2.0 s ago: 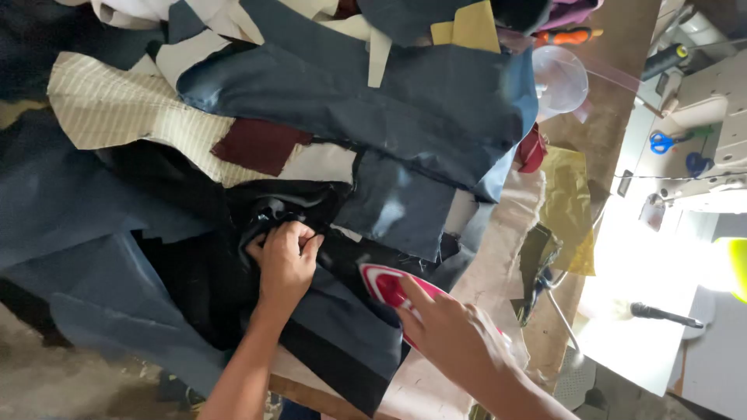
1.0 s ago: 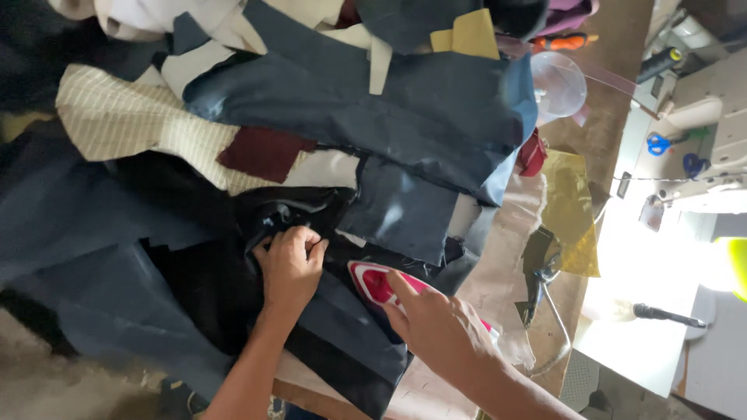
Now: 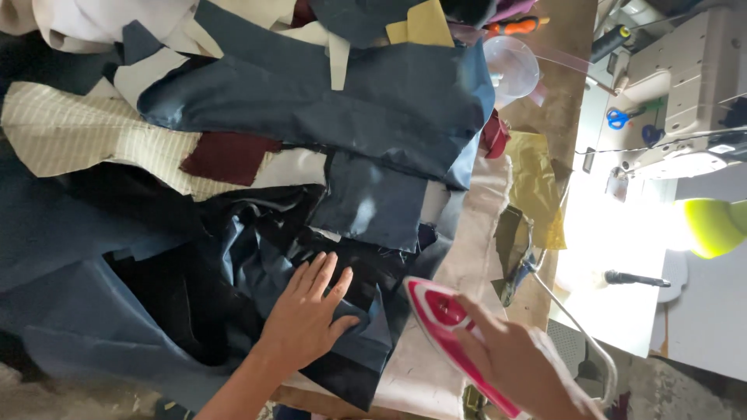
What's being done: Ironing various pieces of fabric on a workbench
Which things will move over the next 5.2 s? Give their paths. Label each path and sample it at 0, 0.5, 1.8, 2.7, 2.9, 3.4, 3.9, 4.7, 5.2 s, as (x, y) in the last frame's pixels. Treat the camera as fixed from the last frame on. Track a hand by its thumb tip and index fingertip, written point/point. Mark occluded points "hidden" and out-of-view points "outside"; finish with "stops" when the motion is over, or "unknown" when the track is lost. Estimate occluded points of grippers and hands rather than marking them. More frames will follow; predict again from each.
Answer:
pink and white iron: (465, 341) (421, 308) (417, 328) (382, 301) (385, 301) (379, 301) (402, 318) (418, 321) (388, 305)
left hand: (357, 319)/(350, 271) (356, 309)/(344, 266) (340, 308)/(337, 265) (331, 302)/(321, 264) (330, 301)/(320, 260) (327, 303)/(317, 262) (346, 305)/(330, 256) (332, 327)/(323, 275) (329, 312)/(316, 275)
right hand: (460, 325)/(456, 295) (397, 313)/(399, 289) (428, 316)/(426, 286) (370, 290)/(375, 264) (371, 290)/(379, 264) (368, 292)/(377, 266) (393, 311)/(402, 279) (411, 322)/(413, 291) (375, 300)/(381, 266)

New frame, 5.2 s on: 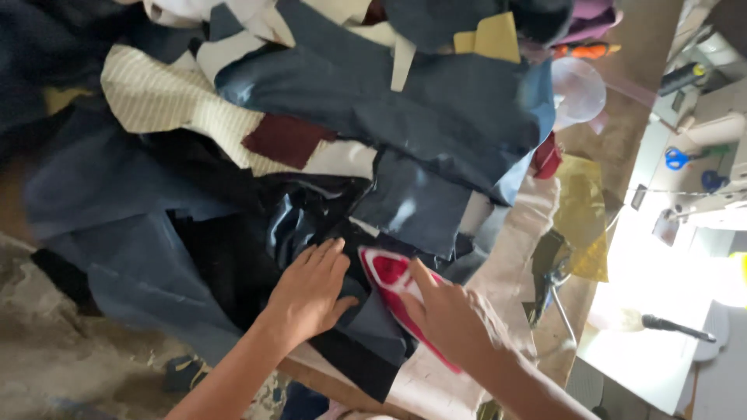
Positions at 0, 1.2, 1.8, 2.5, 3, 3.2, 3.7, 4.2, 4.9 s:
pink and white iron: (414, 301) (440, 332) (412, 300) (408, 297) (429, 319) (417, 307) (437, 328) (425, 315) (442, 332)
left hand: (353, 300)/(345, 262) (346, 286)/(360, 251) (345, 279)/(346, 246) (339, 277)/(344, 247) (339, 279)/(345, 236) (343, 279)/(344, 233) (368, 295)/(362, 249) (365, 292)/(344, 239) (360, 307)/(368, 257)
right hand: (403, 294)/(412, 262) (432, 325)/(441, 299) (396, 291)/(407, 259) (390, 289)/(401, 256) (420, 311)/(429, 283) (401, 295)/(410, 269) (429, 319)/(436, 291) (406, 300)/(419, 288) (433, 322)/(440, 302)

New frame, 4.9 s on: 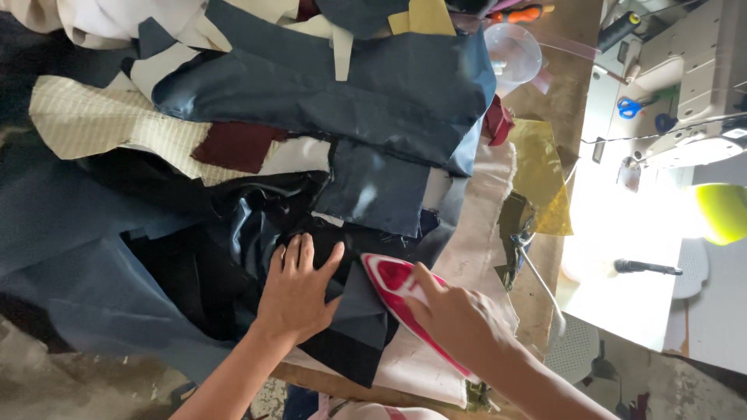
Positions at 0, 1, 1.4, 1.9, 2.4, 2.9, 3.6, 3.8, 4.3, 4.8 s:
pink and white iron: (418, 306) (488, 348) (559, 253) (550, 231) (564, 279) (541, 272) stops
black jacket with blue-grey lining: (280, 196) (280, 196) (278, 198) (274, 201) (280, 199) (270, 200) (268, 201) (269, 200) (255, 202) (211, 160)
left hand: (340, 297)/(339, 246) (373, 304)/(368, 281) (376, 339)/(378, 339) (313, 246)/(315, 240) (331, 258)/(342, 259) (236, 223)/(232, 185) (64, 297)/(66, 322) (39, 289)/(45, 308) (62, 289)/(52, 265) (157, 246)/(119, 206)
right hand: (409, 299)/(415, 278) (486, 339)/(478, 318) (549, 262)/(584, 238) (543, 253)/(589, 245) (547, 323)/(579, 316) (383, 351)/(392, 324) (399, 320)/(404, 310) (397, 314)/(406, 325) (373, 277)/(365, 305) (319, 82)/(322, 42)

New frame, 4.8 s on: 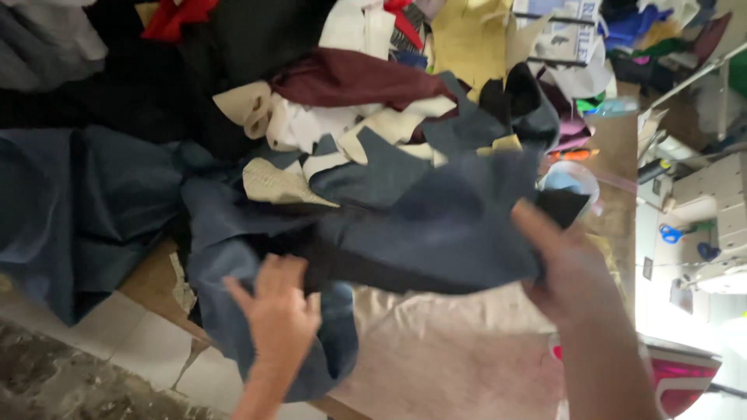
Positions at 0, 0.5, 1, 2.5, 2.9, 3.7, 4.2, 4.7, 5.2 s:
black jacket with blue-grey lining: (362, 239) (394, 136) (381, 129) (386, 281) (375, 280) (373, 258) (388, 280) (387, 282) (379, 289)
left hand: (313, 299)/(303, 265) (151, 176)/(141, 116) (150, 201)/(118, 226) (365, 289)/(362, 285) (336, 311)/(303, 269) (338, 283)/(313, 243) (332, 232)/(317, 218) (338, 250)/(331, 220) (328, 272)/(325, 241)
right hand: (518, 208)/(508, 183) outside (679, 199)/(686, 192) (426, 335)/(421, 328) (353, 233)/(361, 214) (330, 199)/(338, 193) (541, 211)/(585, 224) (604, 222)/(636, 221) (343, 367)/(352, 336)

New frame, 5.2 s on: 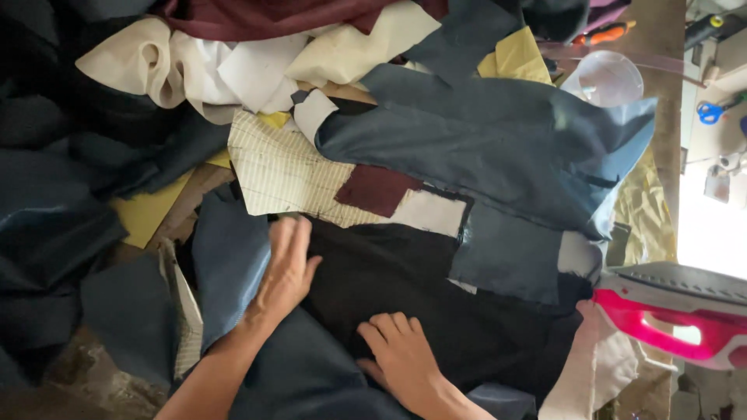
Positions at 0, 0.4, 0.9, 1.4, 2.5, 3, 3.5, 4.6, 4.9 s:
spray bottle with black nozzle: hidden hidden hidden hidden outside (691, 340) outside (403, 379) (442, 395)
left hand: (320, 259)/(307, 224) (335, 304)/(316, 301) (392, 308)/(411, 292) (416, 325)/(420, 294) (360, 277)/(350, 236) (351, 299)/(328, 266) (349, 302)/(325, 271) (345, 305)/(318, 273) (344, 304)/(318, 272)
right hand: (361, 362)/(365, 328) (370, 371)/(377, 367) (461, 341)/(475, 317) (425, 348)/(439, 308) outside unknown

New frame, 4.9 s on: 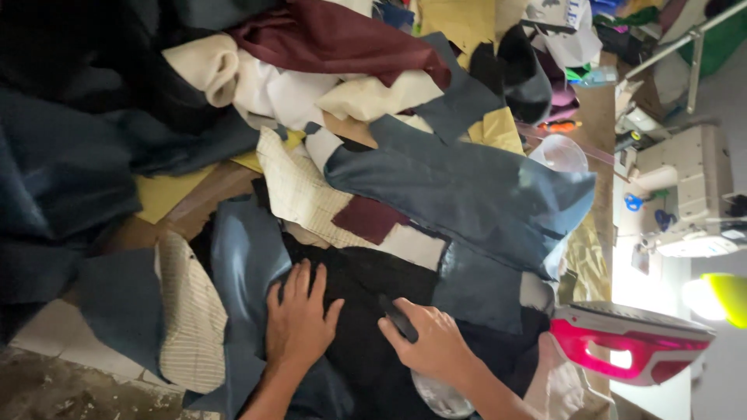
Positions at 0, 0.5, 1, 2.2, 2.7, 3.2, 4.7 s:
pink and white iron: (630, 343) (630, 343) (630, 343) (630, 343) (630, 343) (630, 343) (635, 328)
spray bottle with black nozzle: (432, 376) (480, 402) (481, 400) outside (640, 356) hidden hidden
left hand: (340, 299)/(321, 265) (340, 298)/(323, 264) (318, 286)/(320, 266) (367, 291)/(342, 264) (386, 325)/(377, 291) (394, 328)/(377, 289) (409, 298)/(375, 276)
right hand: (382, 323)/(396, 313) (424, 348)/(438, 361) (411, 346)/(425, 350) outside (645, 316)/(675, 341) (560, 330)/(549, 329) (600, 360)/(641, 353)

